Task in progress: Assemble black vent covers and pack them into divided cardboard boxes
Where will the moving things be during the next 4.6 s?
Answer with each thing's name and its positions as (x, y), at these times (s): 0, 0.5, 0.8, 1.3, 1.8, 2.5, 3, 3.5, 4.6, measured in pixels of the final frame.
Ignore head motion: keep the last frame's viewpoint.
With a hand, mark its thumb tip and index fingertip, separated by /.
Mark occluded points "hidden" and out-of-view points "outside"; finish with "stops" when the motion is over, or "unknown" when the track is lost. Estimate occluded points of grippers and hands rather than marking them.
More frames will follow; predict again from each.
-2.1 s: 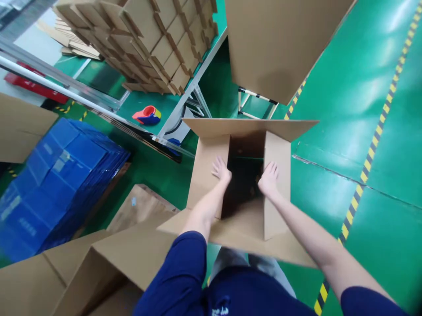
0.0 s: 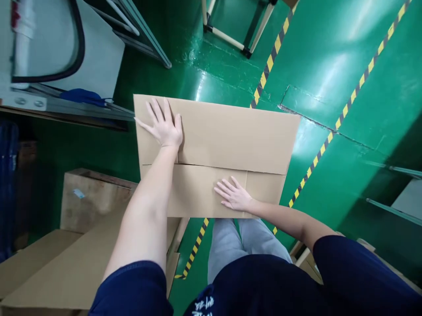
large cardboard box: (214, 160) (228, 156) (239, 154) (223, 151) (239, 156) (205, 171) (201, 163) (224, 155) hidden
red and blue tape dispenser: outside outside outside outside (22, 118) (160, 156) (180, 162) (171, 164) (285, 171)
left hand: (179, 113)/(162, 99) (171, 111)/(159, 98) (207, 150)/(196, 136) (217, 152)/(207, 137) (219, 150)/(210, 135) (124, 165)/(139, 163) (113, 148)/(113, 153) (156, 153)/(150, 149) unknown
right hand: (220, 203)/(213, 190) (237, 173)/(242, 154) (239, 170)/(243, 152) outside (32, 149)/(53, 124) (155, 168)/(169, 157) (171, 171)/(191, 165) (162, 168)/(183, 165) (282, 177)/(285, 173)

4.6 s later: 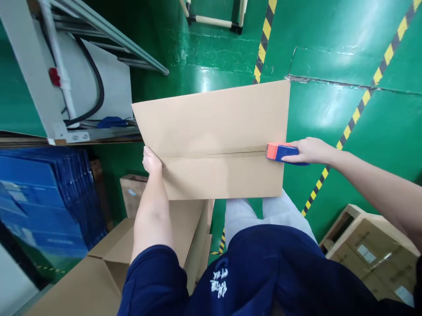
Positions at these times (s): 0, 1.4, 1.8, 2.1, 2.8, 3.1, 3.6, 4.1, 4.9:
large cardboard box: hidden (231, 143) (231, 133) (230, 136) (239, 138) (239, 138) (236, 140) (237, 136) (258, 131)
red and blue tape dispenser: (285, 153) (321, 138) (350, 112) (361, 124) (300, 158) (286, 160) (287, 162) (281, 203) (321, 206)
right hand: (280, 160)/(287, 154) (308, 141)/(305, 142) (351, 116)/(347, 121) (366, 127)/(349, 130) (301, 160)/(293, 163) (286, 159)/(282, 163) (287, 168)/(285, 170) (280, 205)/(279, 208) (322, 216)/(315, 208)

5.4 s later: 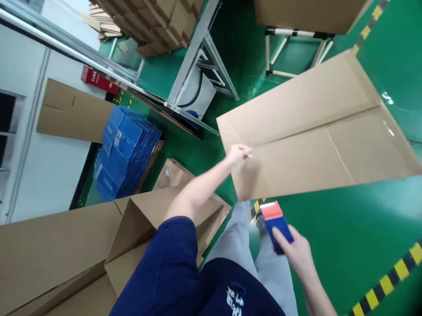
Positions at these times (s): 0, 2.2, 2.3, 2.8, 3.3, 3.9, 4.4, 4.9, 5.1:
large cardboard box: (316, 132) (316, 132) (316, 132) (316, 132) (293, 143) (298, 136) (302, 128) (284, 144) (284, 140)
red and blue tape dispenser: (277, 226) (219, 163) (192, 122) (162, 88) hidden hidden hidden (165, 77) (165, 77)
left hand: (258, 151)/(251, 155) (215, 183)/(213, 184) (226, 198)/(223, 201) (250, 217)/(247, 214) (243, 200)/(244, 201) (240, 192)/(241, 193) (243, 189)/(241, 185) (228, 163)/(225, 158) (267, 109)/(267, 107)
right hand: (274, 234)/(276, 235) (213, 169)/(222, 170) (187, 132)/(196, 128) (155, 98)/(166, 86) (215, 114)/(225, 126) (223, 115)/(231, 118) unknown

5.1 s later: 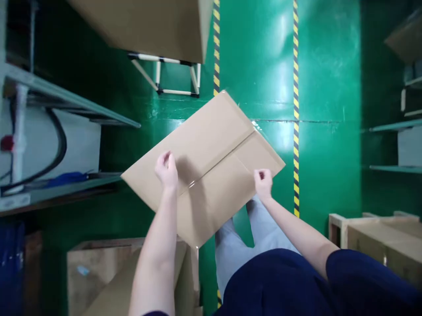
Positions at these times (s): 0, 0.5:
left hand: (171, 155)/(170, 152) (233, 92)/(227, 94)
right hand: (255, 172)/(257, 174) (283, 162)/(279, 161)

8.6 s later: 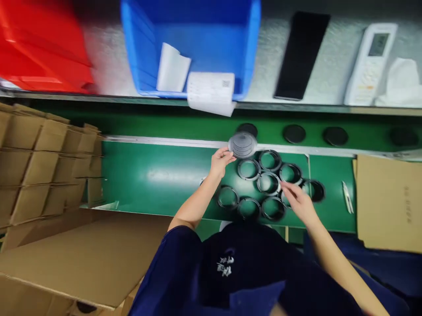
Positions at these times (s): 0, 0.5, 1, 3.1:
round black vent cover: (242, 145) (313, 197) (339, 205) (332, 188)
left hand: (233, 152)/(229, 149) (317, 213)/(297, 199) (349, 222)/(325, 207) (240, 189)/(237, 189)
right hand: (285, 193)/(279, 187) (336, 200)/(319, 188) (380, 202)/(341, 195) unknown

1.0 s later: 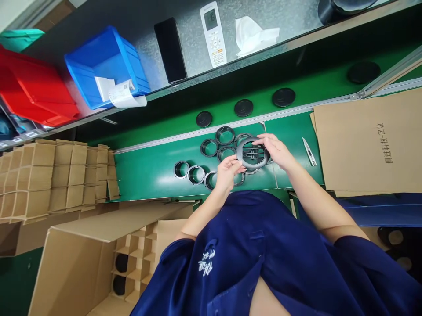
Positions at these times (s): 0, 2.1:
round black vent cover: (253, 153) (244, 141)
left hand: (243, 161)/(238, 157) (189, 163)/(193, 164)

